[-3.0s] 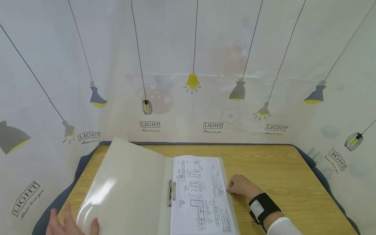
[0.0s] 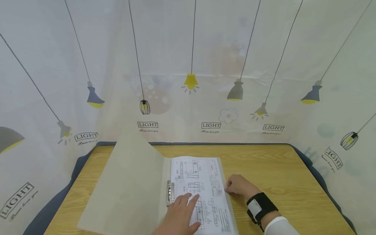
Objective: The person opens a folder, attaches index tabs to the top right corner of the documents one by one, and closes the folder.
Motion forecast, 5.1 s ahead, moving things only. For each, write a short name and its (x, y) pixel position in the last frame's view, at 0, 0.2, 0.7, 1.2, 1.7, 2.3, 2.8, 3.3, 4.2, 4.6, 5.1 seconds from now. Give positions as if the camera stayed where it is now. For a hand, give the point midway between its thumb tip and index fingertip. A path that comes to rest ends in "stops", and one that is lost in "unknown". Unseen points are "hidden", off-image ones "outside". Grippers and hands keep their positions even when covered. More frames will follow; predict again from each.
pad of light blue index tabs: hidden hidden hidden hidden hidden hidden (237, 184) (236, 182) (236, 183) (233, 181) (212, 193)
left hand: (199, 204) (205, 198) (194, 178) (177, 179) (175, 181) (176, 180) (176, 180) (176, 180) (176, 179) (185, 176) (201, 186)
right hand: (226, 187) (226, 187) (226, 187) (226, 187) (226, 187) (228, 183) (236, 182) (238, 184) (238, 183) (232, 180) (213, 192)

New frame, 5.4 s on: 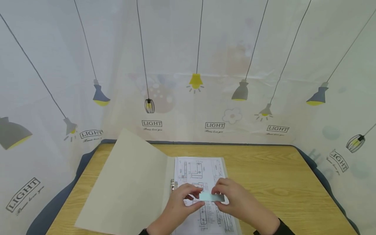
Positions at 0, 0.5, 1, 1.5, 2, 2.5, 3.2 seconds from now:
pad of light blue index tabs: (211, 196) (210, 200) (206, 197) (206, 198) (206, 200) (208, 201) (208, 203)
single light blue index tab: hidden hidden hidden hidden (208, 198) (208, 195) (210, 188)
right hand: (212, 196) (210, 198) (212, 196) (212, 196) (211, 192) (211, 188) (217, 182)

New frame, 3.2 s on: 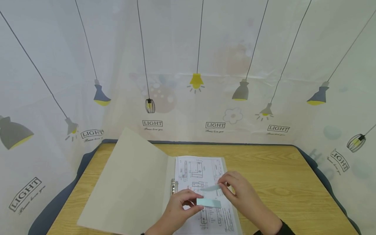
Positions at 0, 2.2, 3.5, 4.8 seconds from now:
single light blue index tab: (211, 188) (221, 172) (223, 172) (221, 161)
left hand: (204, 199) (202, 234) (182, 181) (181, 181)
right hand: (218, 182) (226, 174) (228, 171) (223, 157)

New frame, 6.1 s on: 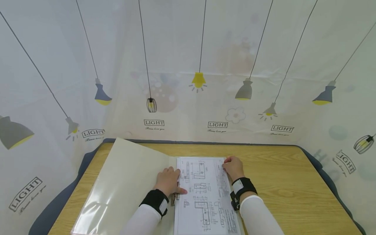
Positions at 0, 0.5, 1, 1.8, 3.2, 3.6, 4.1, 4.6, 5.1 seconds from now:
left hand: (183, 181) (183, 181) (183, 181) (183, 181) (219, 171) stops
right hand: (223, 162) (223, 162) (224, 164) (230, 168) (230, 167) (230, 167) (231, 167) (228, 166) (237, 169)

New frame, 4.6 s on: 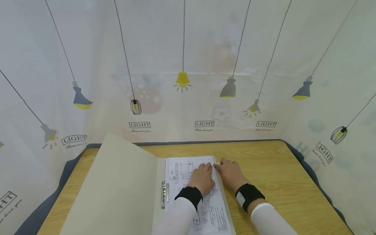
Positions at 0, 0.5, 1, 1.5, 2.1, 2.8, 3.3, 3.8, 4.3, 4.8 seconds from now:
right hand: (216, 164) (225, 166) (226, 166) (226, 165) (225, 165) (226, 163) (224, 174) (222, 183) stops

